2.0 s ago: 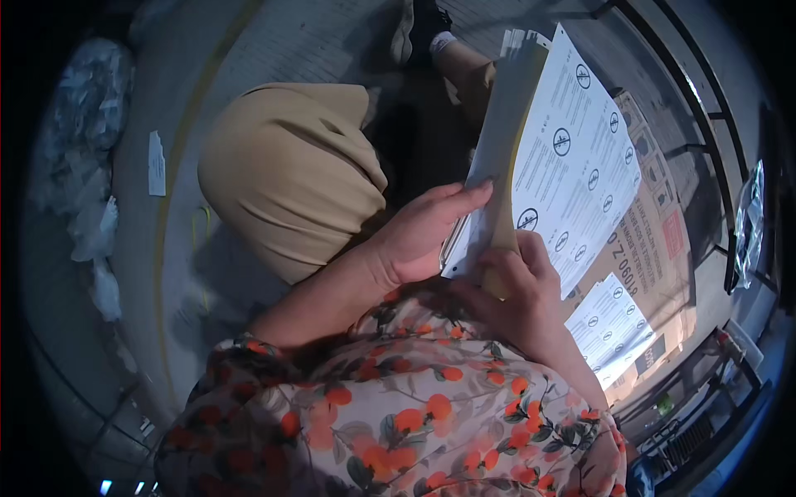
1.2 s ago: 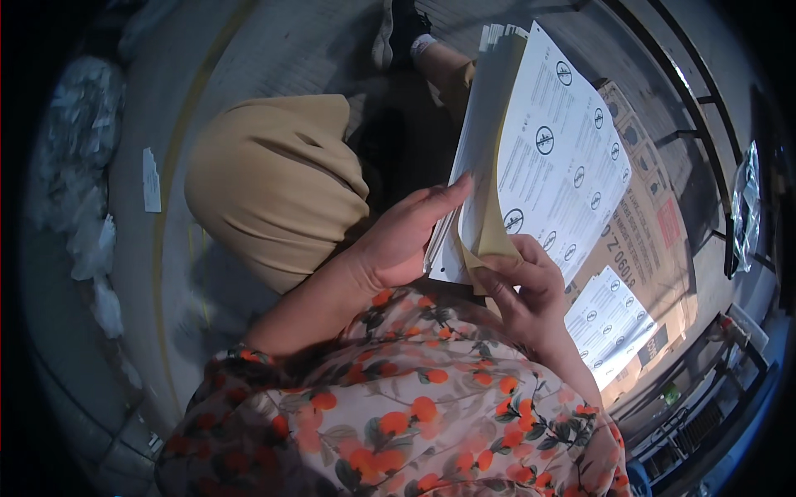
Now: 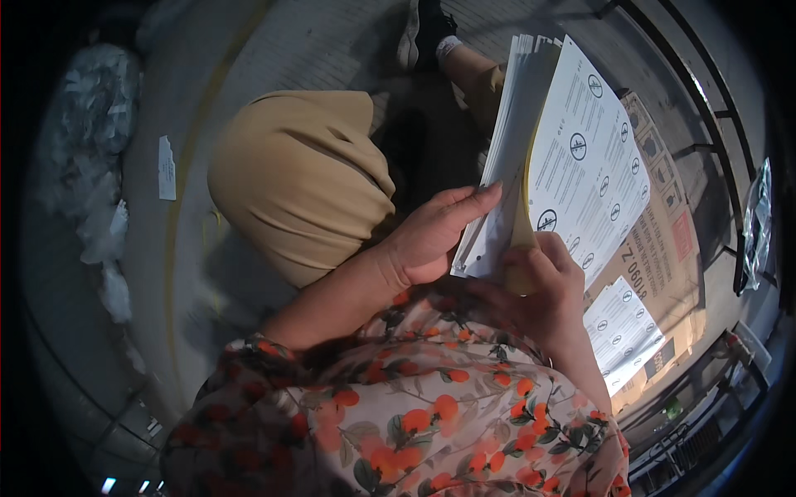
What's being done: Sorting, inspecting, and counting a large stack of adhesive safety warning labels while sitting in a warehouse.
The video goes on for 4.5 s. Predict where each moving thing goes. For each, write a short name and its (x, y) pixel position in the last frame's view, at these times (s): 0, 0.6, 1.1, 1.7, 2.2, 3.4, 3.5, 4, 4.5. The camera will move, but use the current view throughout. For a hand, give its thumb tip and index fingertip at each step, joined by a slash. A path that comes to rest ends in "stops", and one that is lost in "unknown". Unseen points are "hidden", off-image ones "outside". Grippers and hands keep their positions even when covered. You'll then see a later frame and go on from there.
large stack of white warning label sheets: (560, 164) (576, 161) (582, 164) (577, 166) stops
left hand: (491, 184)/(520, 195) (488, 281)/(515, 215) (507, 258)/(522, 221) (508, 232)/(519, 210) (502, 226)/(514, 208) (506, 223)/(515, 205) (504, 214)/(514, 203) (499, 199)/(512, 208) (511, 230)/(515, 209)
right hand: (485, 285)/(511, 262) (513, 273)/(524, 262) (524, 259)/(533, 246) (533, 257)/(534, 247) (553, 242)/(552, 231) (552, 247)/(555, 233) (531, 256)/(534, 242) (518, 267)/(534, 243) (544, 251)/(543, 245)

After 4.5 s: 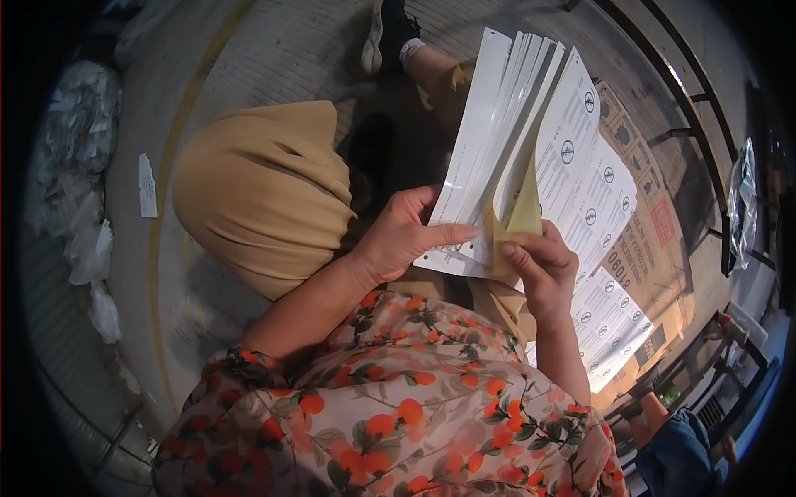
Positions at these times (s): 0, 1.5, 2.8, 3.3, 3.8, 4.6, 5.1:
large stack of white warning label sheets: (535, 164) (538, 169) (550, 197) (560, 199) (562, 197) (561, 188) (572, 195)
small batch of white warning label sheets: hidden hidden (682, 397) (647, 364) (693, 324) (613, 334) (607, 331)
left hand: (470, 229)/(474, 208) (474, 238)/(476, 215) (467, 213)/(460, 182) (469, 215)/(464, 181) (466, 214)/(461, 181) (471, 224)/(453, 183) (480, 233)/(470, 202)
right hand: (508, 248)/(506, 242) (504, 247)/(506, 242) (658, 374)/(658, 376) (663, 367)/(664, 370) (644, 360)/(644, 360) (583, 310)/(590, 310) (605, 290)/(613, 297)

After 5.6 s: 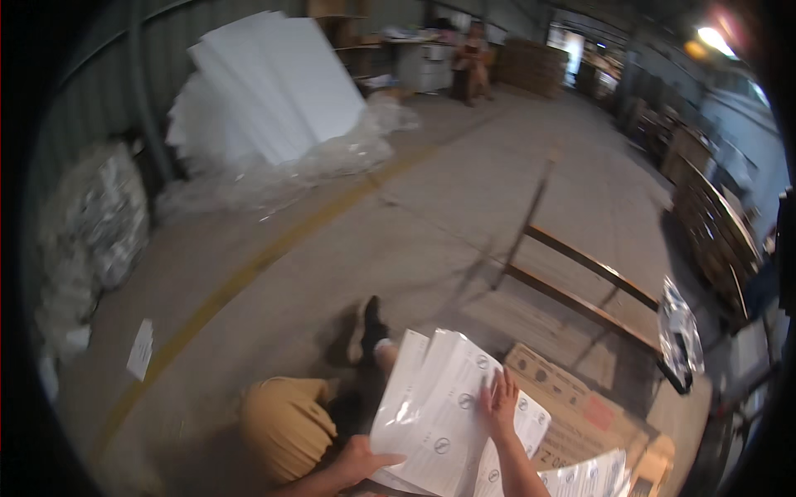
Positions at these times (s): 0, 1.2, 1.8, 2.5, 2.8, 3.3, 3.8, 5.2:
large stack of white warning label sheets: (450, 416) (453, 424) (432, 420) (443, 423) stops
left hand: (399, 458)/(399, 446) (414, 433)/(414, 422) (412, 440)/(420, 432) (415, 450)/(423, 449) (412, 464)/(420, 450) (407, 458)/(416, 449) (402, 455)/(412, 447) (409, 452)/(420, 449)
right hand: (477, 394)/(493, 378) (525, 404)/(522, 414) (398, 477)/(423, 434) outside/(437, 460) outside/(432, 463) (432, 491)/(430, 482) (427, 484)/(422, 471) (427, 492)/(428, 482)

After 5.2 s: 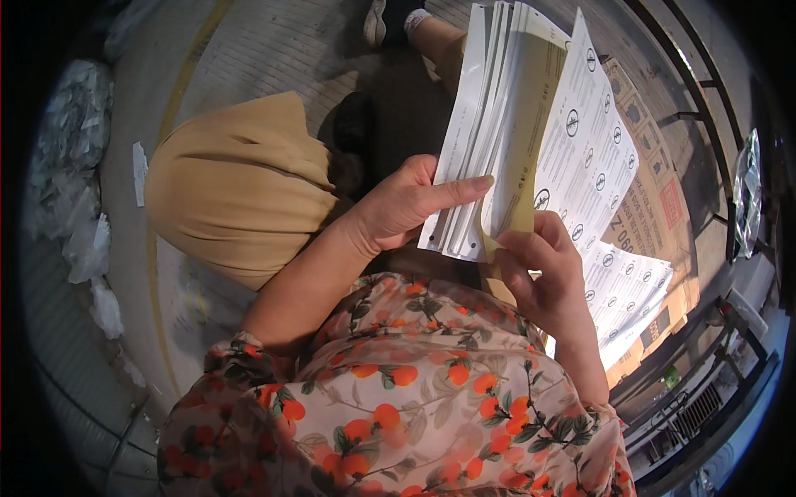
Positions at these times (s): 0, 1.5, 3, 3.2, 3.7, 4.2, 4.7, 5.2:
large stack of white warning label sheets: (537, 143) (549, 144) (555, 144) (555, 144) (555, 143) (559, 148) stops
left hand: (485, 185)/(500, 179) (505, 194)/(512, 182) (513, 191)/(520, 182) (511, 188)/(518, 183) (508, 203)/(513, 177) (511, 213)/(511, 176) (507, 206)/(516, 189) (507, 206)/(514, 191)
right hand: (501, 263)/(508, 245) (498, 257)/(527, 221) (491, 262)/(529, 233) (501, 258)/(529, 239) (529, 255)/(535, 245) (530, 238)/(533, 211) (504, 248)/(533, 220) (524, 244)/(525, 227)

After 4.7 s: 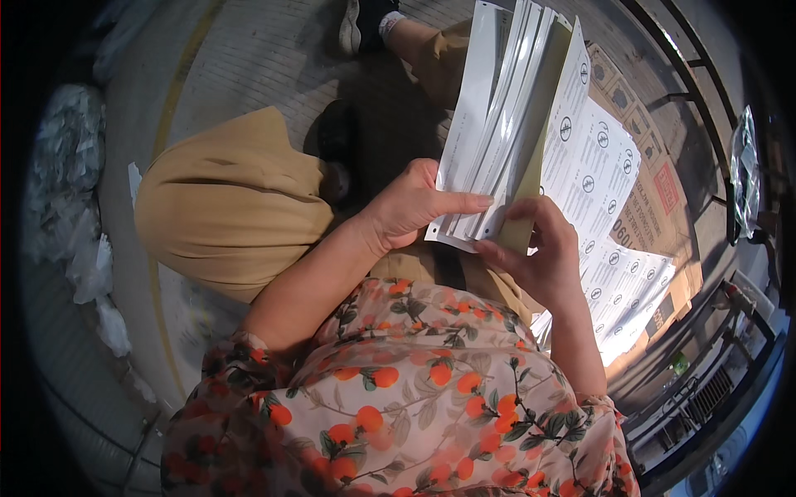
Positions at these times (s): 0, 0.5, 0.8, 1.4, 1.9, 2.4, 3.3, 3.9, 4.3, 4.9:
left hand: (484, 205)/(494, 187) (484, 204)/(493, 188) (483, 216)/(487, 185) (473, 199)/(478, 132) (471, 209)/(487, 193) (468, 203)/(489, 189) (485, 214)/(496, 187) (484, 211)/(491, 199) stops
right hand: (486, 247)/(514, 217) (507, 242)/(506, 224) (505, 236)/(504, 230) (508, 243)/(507, 232) (510, 229)/(518, 215) (494, 231)/(499, 220) (486, 244)/(512, 224) (510, 236)/(509, 229) (512, 236)/(520, 231) (489, 240)/(503, 226)

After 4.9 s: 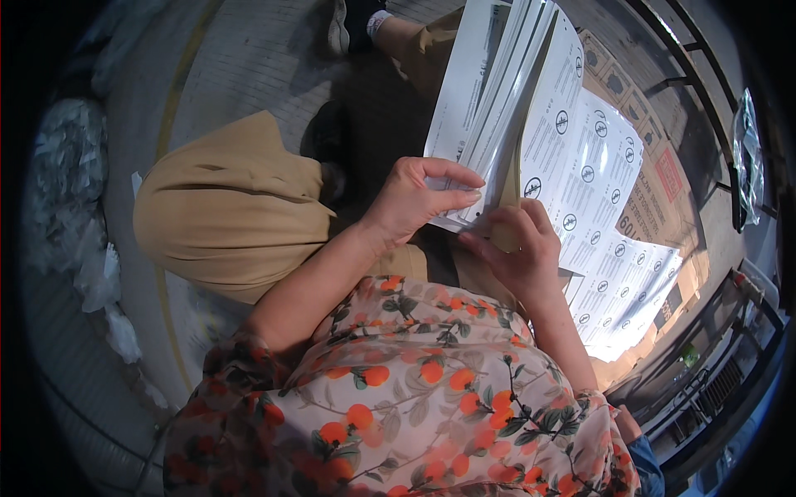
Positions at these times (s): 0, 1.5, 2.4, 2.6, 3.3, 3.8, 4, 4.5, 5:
right hand: (481, 232)/(494, 217) (499, 226)/(501, 220) (511, 224)/(507, 210) (502, 223)/(502, 213) (485, 234)/(503, 217) (476, 241)/(508, 219) (477, 241)/(508, 219) (478, 243)/(514, 223) (499, 228)/(511, 221)

